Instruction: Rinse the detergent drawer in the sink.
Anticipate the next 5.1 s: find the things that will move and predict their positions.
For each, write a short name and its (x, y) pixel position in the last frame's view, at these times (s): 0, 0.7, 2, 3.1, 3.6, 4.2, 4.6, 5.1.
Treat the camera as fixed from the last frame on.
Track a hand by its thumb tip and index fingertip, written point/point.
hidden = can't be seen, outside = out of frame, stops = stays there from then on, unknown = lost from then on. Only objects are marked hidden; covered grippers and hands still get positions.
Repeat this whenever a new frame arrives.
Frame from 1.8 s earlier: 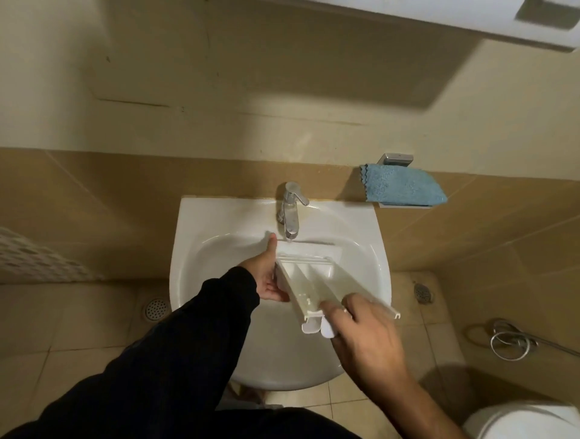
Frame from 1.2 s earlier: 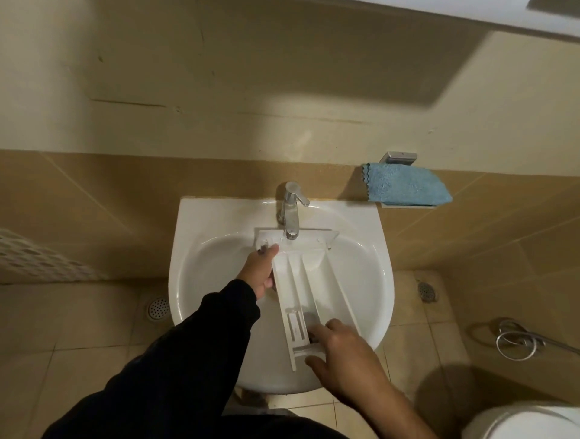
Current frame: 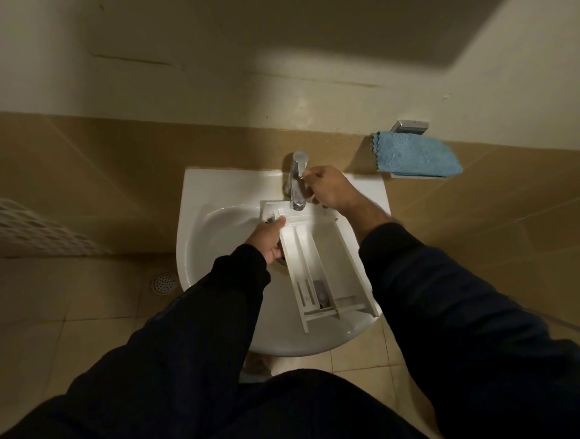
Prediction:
white plastic detergent drawer: (317, 262) (302, 282) (384, 196) (389, 118) (501, 3) outside outside outside
left hand: (285, 220)/(283, 224) (272, 226)/(272, 234) (345, 176)/(347, 187) (333, 172)/(339, 147) (366, 132)/(372, 102) (374, 108)/(380, 65) (386, 108)/(383, 86) (365, 136)/(382, 107)
right hand: (307, 171)/(304, 188) (314, 251)/(321, 255) (444, 193)/(440, 179) (480, 122)/(500, 52) outside unknown

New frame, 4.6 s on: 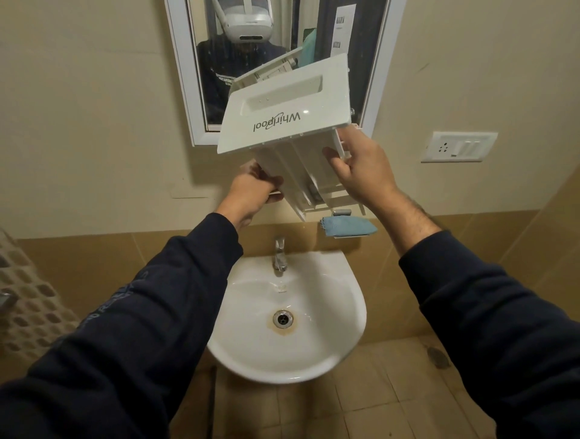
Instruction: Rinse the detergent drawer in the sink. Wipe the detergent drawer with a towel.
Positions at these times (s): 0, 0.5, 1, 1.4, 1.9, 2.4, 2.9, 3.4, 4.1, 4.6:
white plastic detergent drawer: (297, 145) (295, 154) (298, 151) (298, 165) (302, 171) (268, 212) (255, 237) (266, 236) (283, 239) (284, 238)
blue cloth towel: (348, 226) (348, 226) (348, 226) (348, 226) (348, 226) (348, 226) (348, 226) (348, 226) (360, 218) (372, 216)
left hand: (282, 181)/(277, 176) (281, 191)/(280, 181) (281, 189)/(278, 187) (283, 201)/(280, 196) (286, 205)/(285, 191) (270, 247)/(272, 236) (260, 261)/(263, 249) (271, 261)/(276, 252) (290, 259)/(288, 251) (289, 260)/(286, 253)
right hand: (326, 148)/(328, 125) (324, 160)/(325, 134) (332, 161)/(332, 144) (334, 173)/(331, 155) (338, 178)/(334, 165) (289, 197)/(272, 181) (265, 215)/(258, 215) (292, 213)/(291, 209) (352, 221)/(349, 217) (355, 220)/(356, 220)

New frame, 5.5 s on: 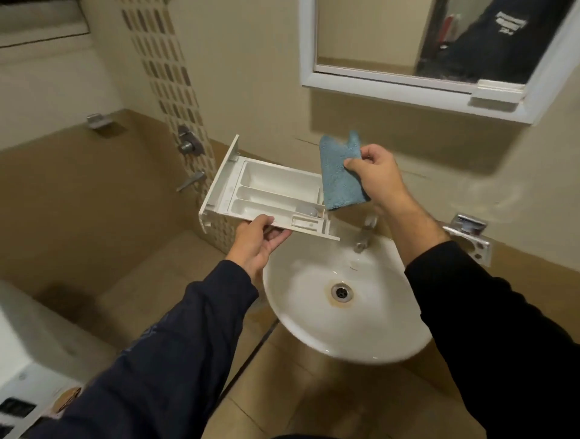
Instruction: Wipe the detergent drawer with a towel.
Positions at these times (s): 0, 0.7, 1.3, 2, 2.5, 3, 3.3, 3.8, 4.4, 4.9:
white plastic detergent drawer: (270, 195) outside outside outside outside outside outside outside outside outside
blue cloth towel: (343, 174) outside outside outside outside outside outside outside outside outside
left hand: (275, 222)/(277, 217) (15, 291)/(18, 279) outside outside outside outside outside outside outside outside
right hand: (347, 161)/(353, 160) (33, 210)/(39, 208) outside outside outside outside outside outside outside outside

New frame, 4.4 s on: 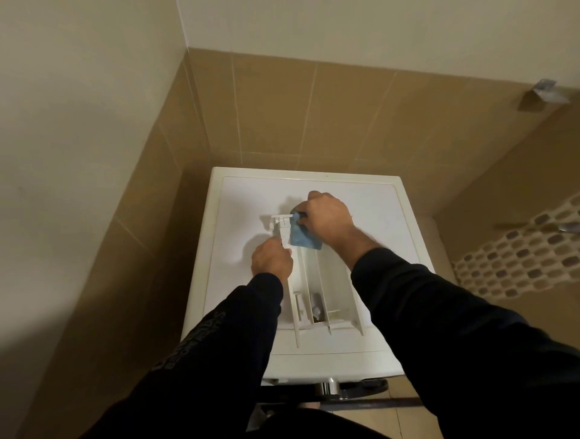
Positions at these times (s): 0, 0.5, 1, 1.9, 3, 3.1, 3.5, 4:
white plastic detergent drawer: (315, 272) (317, 269) (312, 269) (320, 266) (315, 263) (315, 259) (311, 256) (305, 259)
blue cloth towel: (304, 232) (337, 223) (283, 224) (309, 223) (294, 209) (311, 215) (342, 227) (347, 231)
left hand: (285, 250)/(283, 245) (285, 248)/(284, 245) (285, 247)/(285, 245) (285, 235)/(282, 244) (285, 217)/(282, 225) (280, 219)/(276, 228) (274, 223)/(271, 233) (267, 224)/(261, 228)
right hand: (301, 215)/(297, 213) (341, 212)/(336, 210) (285, 214)/(281, 211) (325, 220)/(315, 214) (304, 214)/(298, 210) (321, 222)/(315, 215) (350, 226)/(343, 226) (354, 230)/(346, 227)

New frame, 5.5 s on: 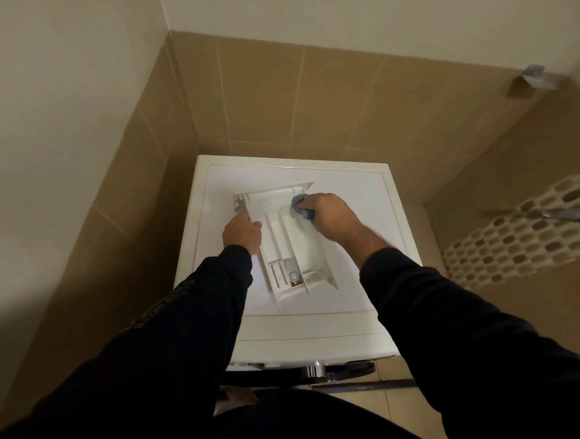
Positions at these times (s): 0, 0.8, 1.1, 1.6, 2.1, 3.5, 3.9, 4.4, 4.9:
blue cloth towel: (304, 207) (329, 248) (320, 253) (331, 243) (290, 202) (304, 230) (297, 223) (306, 246) (311, 261)
left hand: (257, 222)/(254, 221) (256, 217)/(250, 221) (256, 229)/(251, 239) (265, 231)/(266, 232) (267, 229)/(268, 228) (266, 227)/(265, 227) stops
right hand: (318, 218)/(303, 218) (336, 245)/(322, 243) (335, 272)/(322, 270) (347, 240)/(327, 237) (301, 214)/(290, 213) (309, 236)/(306, 235) (312, 227)/(306, 221) (312, 254)/(311, 253) (321, 260)/(317, 265)

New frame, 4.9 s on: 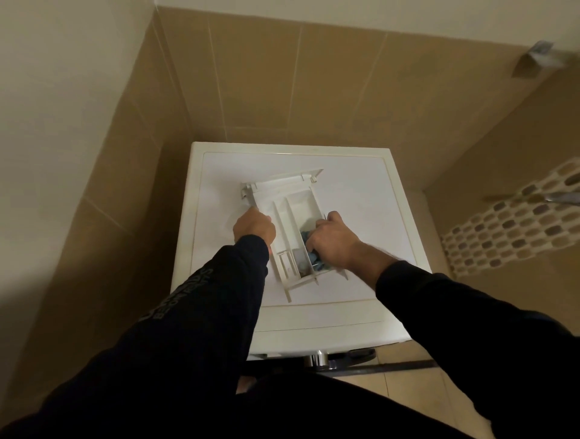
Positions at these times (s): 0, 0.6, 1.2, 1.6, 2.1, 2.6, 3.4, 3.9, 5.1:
blue cloth towel: (313, 252) (303, 206) (360, 245) (332, 275) (320, 279) (341, 260) (299, 222) (284, 208) (299, 244)
left hand: (265, 221)/(262, 220) (267, 217)/(262, 216) (270, 215)/(263, 214) (271, 215)/(264, 213) (271, 215)/(264, 213) (271, 210)/(264, 216) (267, 218)/(267, 203) (268, 218)/(269, 203) (265, 219)/(263, 205)
right hand: (323, 250)/(319, 255) (316, 205)/(314, 204) (370, 237)/(365, 239) (342, 278)/(337, 267) (332, 273)/(326, 272) (346, 254)/(343, 259) (295, 211)/(294, 217) (287, 221)/(287, 205) (307, 244)/(307, 242)

